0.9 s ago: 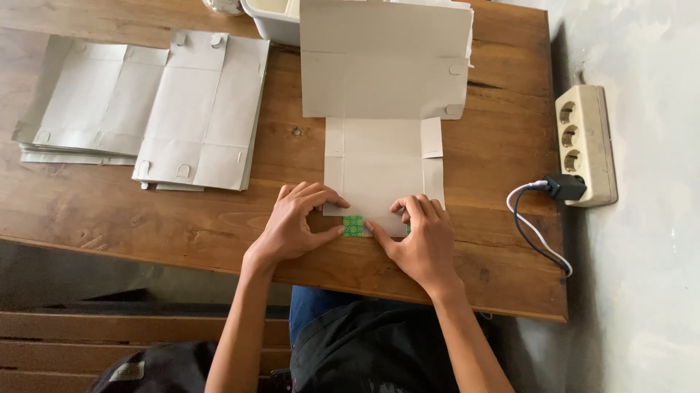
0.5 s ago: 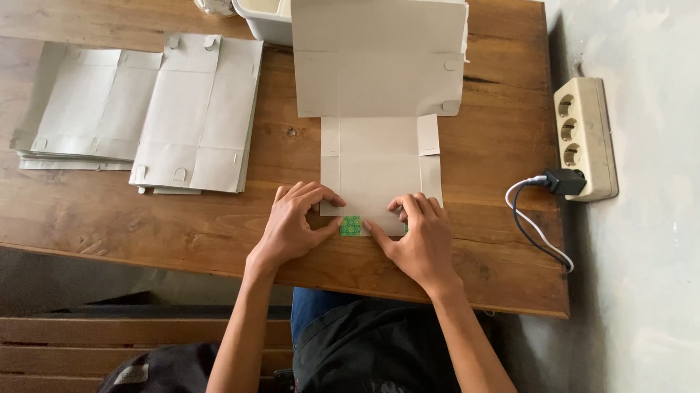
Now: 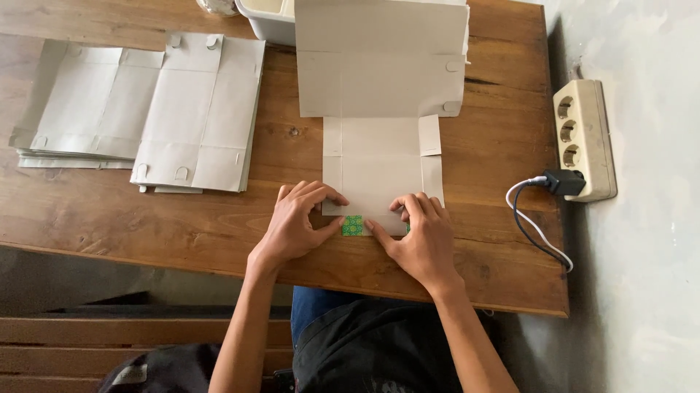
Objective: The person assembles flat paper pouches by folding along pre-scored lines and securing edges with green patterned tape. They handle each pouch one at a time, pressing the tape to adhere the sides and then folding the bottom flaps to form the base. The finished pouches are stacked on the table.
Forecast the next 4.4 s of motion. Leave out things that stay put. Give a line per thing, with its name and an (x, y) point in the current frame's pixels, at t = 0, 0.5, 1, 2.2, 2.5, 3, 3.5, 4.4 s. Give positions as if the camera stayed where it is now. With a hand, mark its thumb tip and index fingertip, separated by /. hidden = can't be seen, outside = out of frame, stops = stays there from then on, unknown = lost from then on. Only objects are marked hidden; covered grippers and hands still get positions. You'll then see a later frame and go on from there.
left hand: (343, 225)/(342, 205) (342, 238)/(343, 200) (341, 232)/(344, 196) (342, 228)/(344, 198) (343, 228)/(345, 198) (341, 240)/(345, 203) (342, 235)/(345, 204) (340, 231)/(344, 204)

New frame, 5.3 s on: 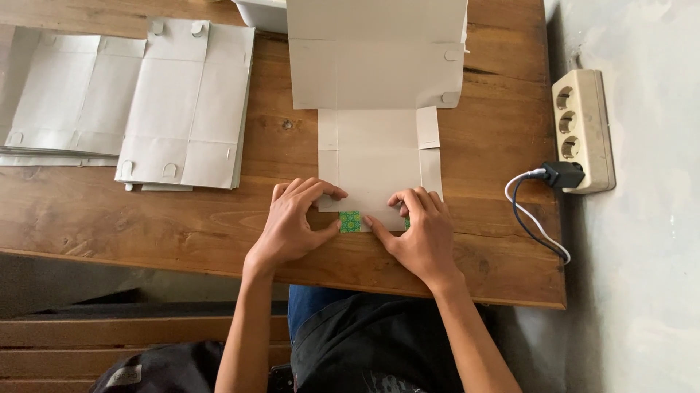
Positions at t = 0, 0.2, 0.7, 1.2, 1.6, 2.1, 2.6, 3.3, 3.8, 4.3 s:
right hand: (365, 220)/(391, 208) (364, 221)/(391, 209) (365, 221)/(391, 209) (366, 221)/(391, 209) (366, 220)/(392, 210) (366, 220)/(392, 210) (366, 221)/(391, 209) (367, 222)/(393, 210) (367, 221)/(393, 211) (412, 214)/(401, 197)

